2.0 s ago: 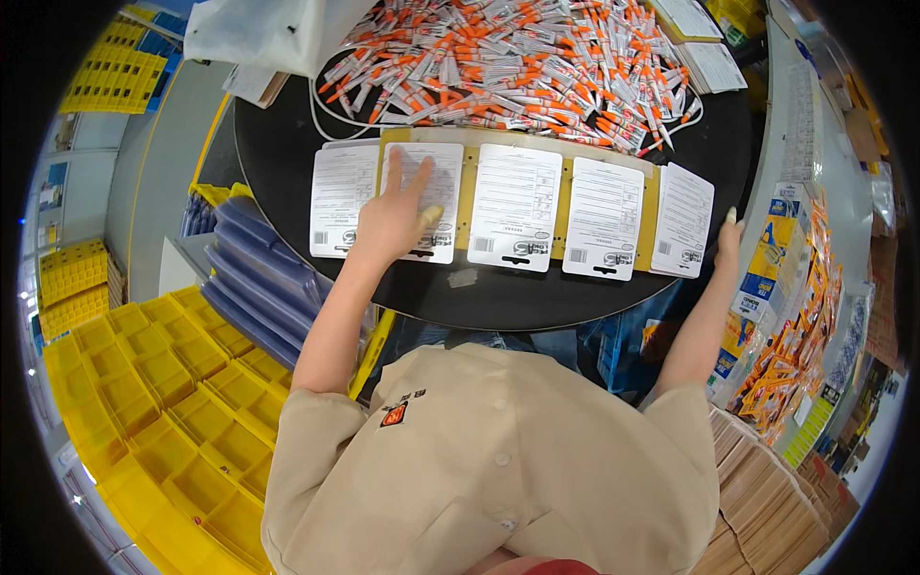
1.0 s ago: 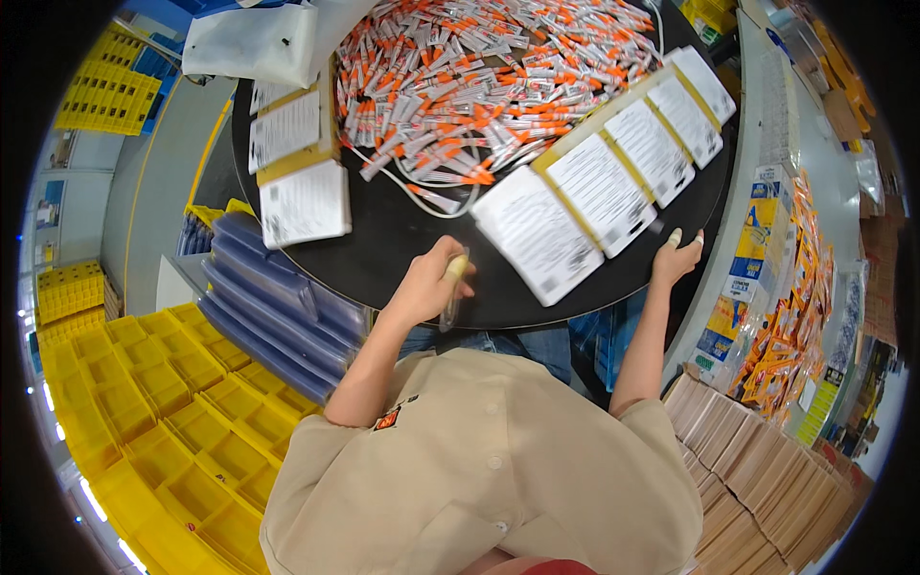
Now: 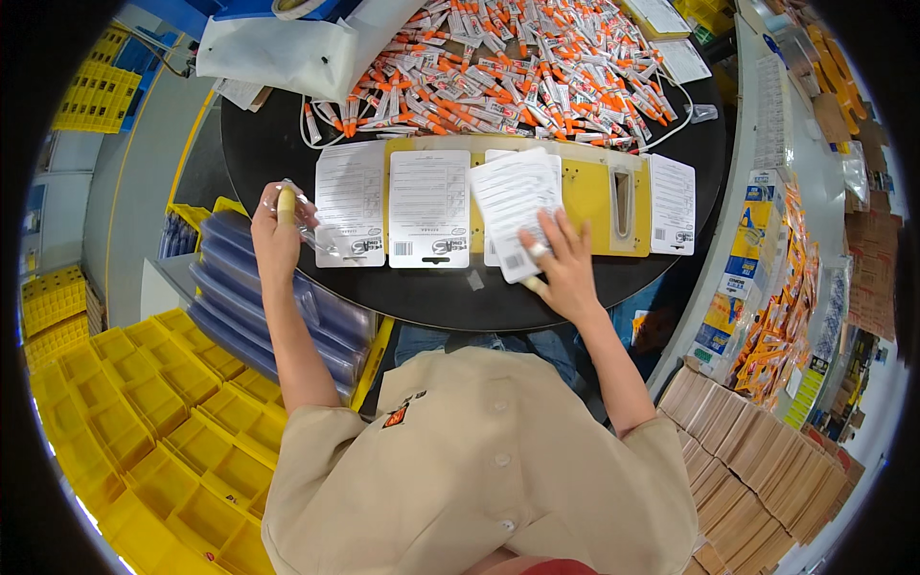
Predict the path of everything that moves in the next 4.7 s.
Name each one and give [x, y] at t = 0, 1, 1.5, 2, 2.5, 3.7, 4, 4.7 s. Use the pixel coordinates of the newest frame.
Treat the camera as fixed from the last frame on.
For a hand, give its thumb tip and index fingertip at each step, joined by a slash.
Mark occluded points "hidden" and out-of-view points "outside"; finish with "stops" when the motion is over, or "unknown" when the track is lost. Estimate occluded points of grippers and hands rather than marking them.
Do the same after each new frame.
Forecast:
clear plastic blister shells: [316, 230] [611, 208] [537, 209] [458, 194] [450, 194] [450, 194] hidden hidden
orange-capped glue tube: hidden [635, 116] [632, 205] [625, 199] stops
orange-capped glue tube: hidden hidden hidden [596, 112] [540, 196] hidden hidden hidden
orange-capped glue tube: hidden hidden hidden hidden [460, 99] [450, 192] hidden hidden
white printed backing card: [349, 203] [349, 203] [349, 203] [349, 203] [349, 203] [345, 201] [421, 207] [420, 204]
white printed backing card: hidden hidden [680, 201] [680, 201] [680, 201] [558, 196] [527, 200] [513, 203]
left hand: [288, 194]/[297, 193] [612, 202]/[598, 181] [551, 189]/[535, 181] [474, 164]/[463, 150] [462, 114]/[462, 104] [324, 195]/[297, 179] [398, 203]/[375, 165] [520, 191]/[512, 142]
right hand: [549, 258]/[532, 237] [626, 116]/[629, 112] [627, 219]/[617, 202] [595, 111]/[590, 102] [558, 187]/[560, 155] [587, 200]/[604, 168] [657, 175]/[689, 169] [690, 232]/[693, 202]

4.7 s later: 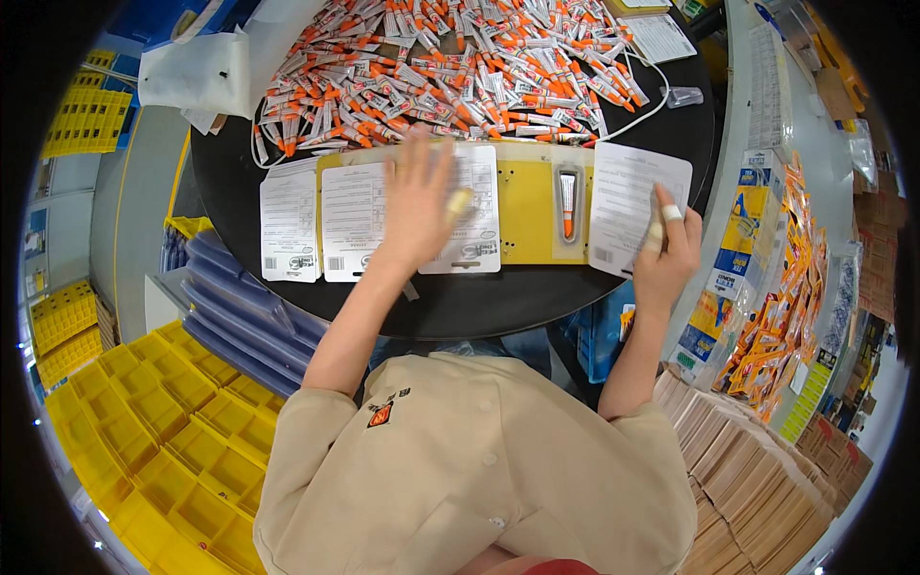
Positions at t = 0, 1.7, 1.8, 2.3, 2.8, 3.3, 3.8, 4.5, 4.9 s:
bunch of sealed glue blister packs: hidden [613, 185] [613, 185] [584, 208] [400, 232] [810, 221] hidden hidden hidden
clear plastic blister shells: hidden [292, 241] [284, 240] [286, 221] [317, 235] [585, 209] [548, 203] [416, 212] [406, 208]
orange-capped glue tube: hidden hidden hidden hidden hidden hidden [615, 63] [601, 153] [592, 196]
orange-capped glue tube: hidden hidden hidden hidden hidden hidden hidden [504, 94] [506, 162]
left hand: [462, 196]/[448, 146] [312, 235]/[279, 232] [298, 231]/[268, 228] [273, 190]/[278, 179] [341, 232]/[310, 181] [596, 217]/[587, 179] [564, 205]/[538, 170] [437, 201]/[419, 174] [417, 202]/[380, 177]
right hand: [659, 229]/[661, 195] [643, 244]/[636, 248] [631, 255]/[627, 259] [574, 259]/[584, 231] [428, 274]/[407, 270] [761, 169]/[760, 168] [592, 81]/[604, 67] [501, 95]/[511, 86] [500, 155]/[501, 133]

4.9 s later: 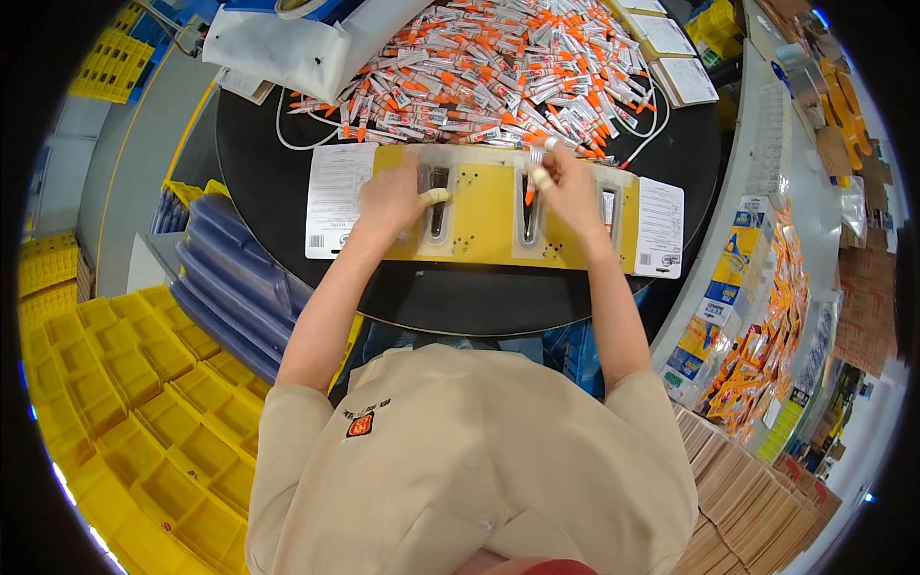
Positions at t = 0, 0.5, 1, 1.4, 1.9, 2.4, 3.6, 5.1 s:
bunch of sealed glue blister packs: hidden hidden hidden hidden hidden hidden [630, 198] [795, 280]
clear plastic blister shells: hidden hidden hidden hidden hidden hidden [360, 286] [593, 227]
orange-capped glue tube: [533, 175] [528, 209] [528, 209] hidden hidden hidden hidden hidden
orange-capped glue tube: hidden [311, 110] [436, 201] [438, 198] hidden hidden hidden hidden
white printed backing card: [660, 229] [660, 229] [669, 226] [544, 221] [504, 224] [504, 224] hidden hidden
white printed backing card: hidden hidden [656, 229] [585, 211] [599, 225] [588, 229] hidden hidden
white printed backing card: [338, 200] [338, 200] [338, 200] [340, 199] [412, 212] [413, 213] hidden hidden
left hand: [447, 198]/[413, 168] [363, 122]/[350, 116] [437, 213]/[421, 197] [325, 201]/[304, 194] [387, 212]/[370, 177] [423, 233]/[430, 183] [377, 249]/[366, 251] [593, 238]/[597, 205]
right hand: [533, 167]/[536, 148] [671, 207]/[690, 198] [684, 226]/[692, 224] [611, 224]/[614, 219] [611, 229]/[622, 203] [691, 213]/[682, 224] [650, 260]/[651, 270] [756, 236]/[755, 231]

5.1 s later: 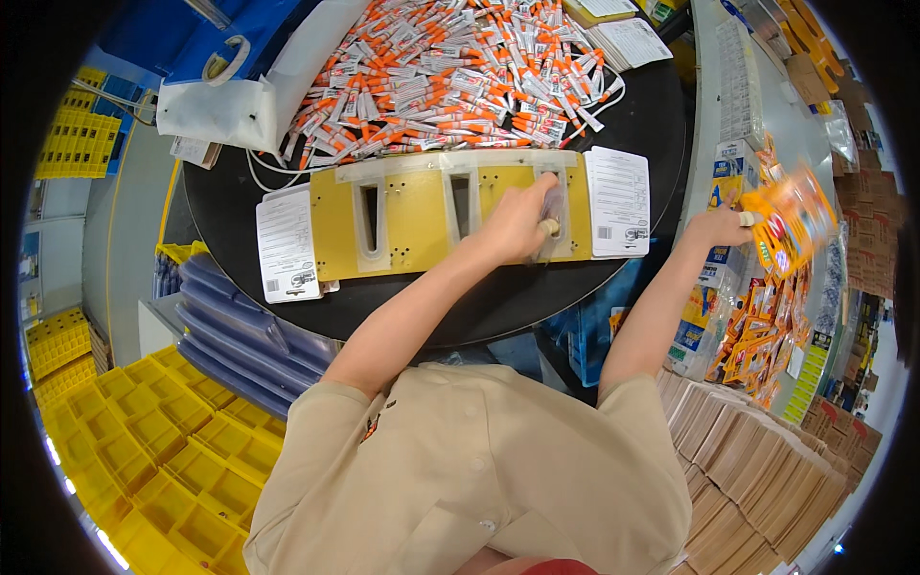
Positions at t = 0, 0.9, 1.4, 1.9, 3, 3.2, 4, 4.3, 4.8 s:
clear plastic blister shells: [548, 216] [464, 215] [464, 212] hidden [371, 224] [371, 224] hidden hidden hidden
orange-capped glue tube: hidden [552, 136] [565, 107] [522, 176] [469, 203] [469, 203] [469, 203] hidden hidden
orange-capped glue tube: hidden hidden hidden hidden [354, 176] [375, 221] hidden hidden hidden
white printed backing card: [287, 246] [287, 246] [287, 246] [287, 246] [287, 246] [284, 247] [354, 232] [352, 233] [345, 233]
white printed backing card: hidden hidden hidden hidden hidden [613, 202] [628, 200] [445, 223] [432, 231]
white printed backing card: hidden hidden hidden hidden hidden hidden [649, 188] [495, 211] [523, 225]
left hand: [554, 225]/[552, 191] [477, 205]/[464, 177] [477, 201]/[464, 180] [481, 205]/[438, 182] [282, 248]/[259, 245] [261, 246]/[247, 245] [361, 260]/[371, 202] [355, 266]/[367, 206] [451, 254]/[448, 183]
right hand: [738, 185]/[736, 179] [551, 140]/[554, 137] [548, 129]/[552, 118] [503, 183]/[504, 167] [354, 182]/[363, 155] [376, 179]/[386, 159] [665, 214]/[672, 207] [525, 220]/[529, 210] [622, 183]/[636, 173]

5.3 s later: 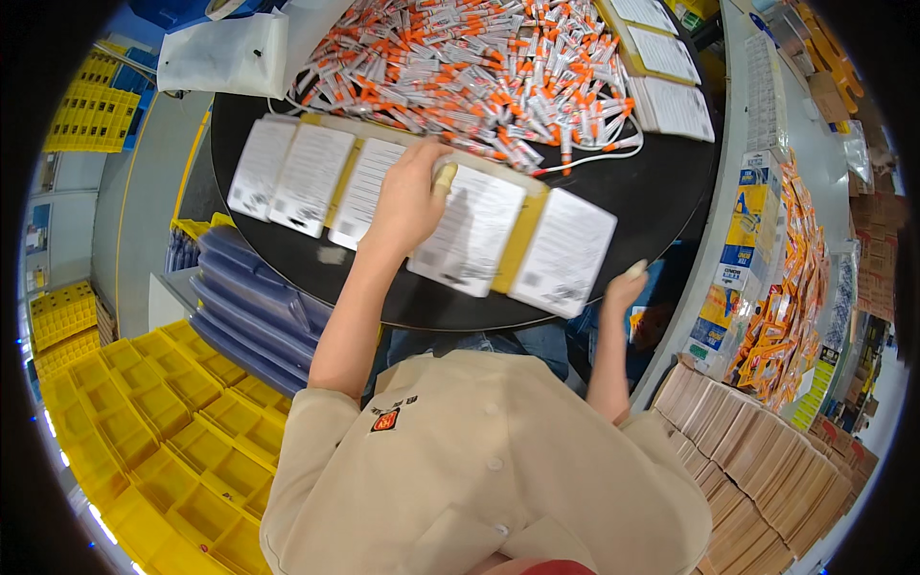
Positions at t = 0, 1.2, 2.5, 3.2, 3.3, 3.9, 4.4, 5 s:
clear plastic blister shells: hidden [303, 252] [588, 201] [509, 207] [502, 199] [413, 207] [408, 198] [408, 199]
orange-capped glue tube: hidden hidden [640, 75] [632, 82] [630, 90] [610, 145] [589, 197] [589, 197]
orange-capped glue tube: hidden hidden hidden hidden hidden [525, 92] [504, 197] [503, 196]
left hand: [447, 171]/[451, 148] [291, 215]/[297, 216] [588, 208]/[565, 180] [525, 192]/[505, 173] [517, 190]/[488, 170] [425, 186]/[411, 174] [421, 190]/[386, 176] [424, 110]/[423, 100]
right hand: [640, 258]/[631, 268] [586, 267]/[614, 254] [652, 83]/[654, 77] [631, 84]/[640, 69] [625, 98]/[632, 71] [525, 92]/[538, 73] [501, 174]/[506, 148] [671, 195]/[684, 188]

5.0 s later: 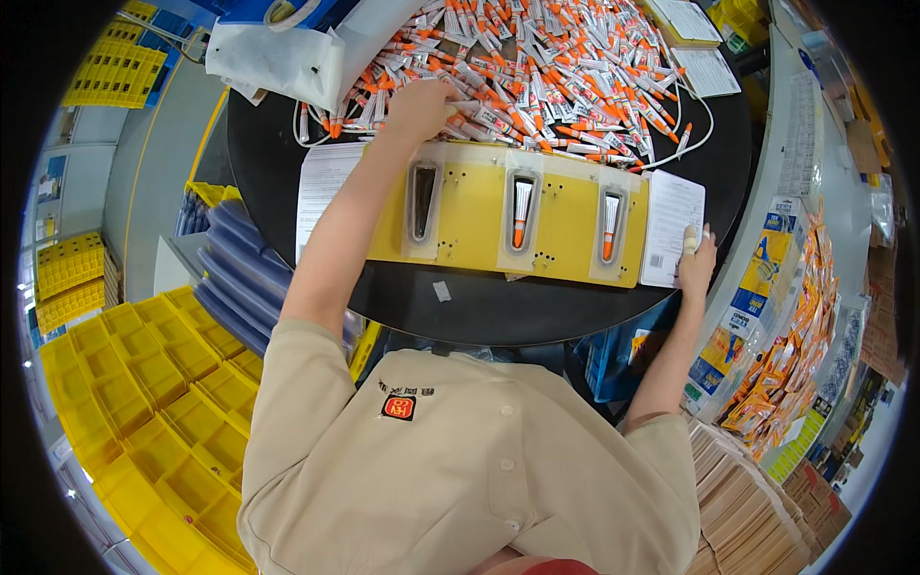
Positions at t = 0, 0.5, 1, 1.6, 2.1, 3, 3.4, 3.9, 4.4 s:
bunch of sealed glue blister packs: hidden hidden hidden hidden hidden [666, 203] [666, 203] [506, 226] [593, 133]
orange-capped glue tube: [454, 106] [423, 202] [425, 199] hidden hidden hidden hidden hidden hidden
white printed backing card: [673, 230] [676, 229] [488, 225] [493, 227] [435, 208] hidden hidden hidden hidden
white printed backing card: hidden [710, 217] [536, 205] [586, 237] [586, 237] hidden hidden hidden hidden
white printed backing card: [322, 187] [322, 187] [331, 204] [398, 217] [346, 192] hidden hidden hidden hidden
left hand: [450, 108]/[450, 97] [407, 168]/[424, 163] [332, 193]/[303, 175] [377, 213]/[359, 179] [440, 231]/[447, 182] [402, 254]/[399, 243] [350, 170]/[345, 138] [294, 137]/[301, 134] [558, 257]/[572, 213]
right hand: [693, 229]/[707, 223] [710, 243]/[719, 244] [560, 221]/[573, 203] [687, 217]/[708, 207] [689, 262]/[682, 273] [677, 271]/[670, 271] [591, 313]/[607, 318] [524, 286]/[512, 259] [599, 200]/[614, 181]

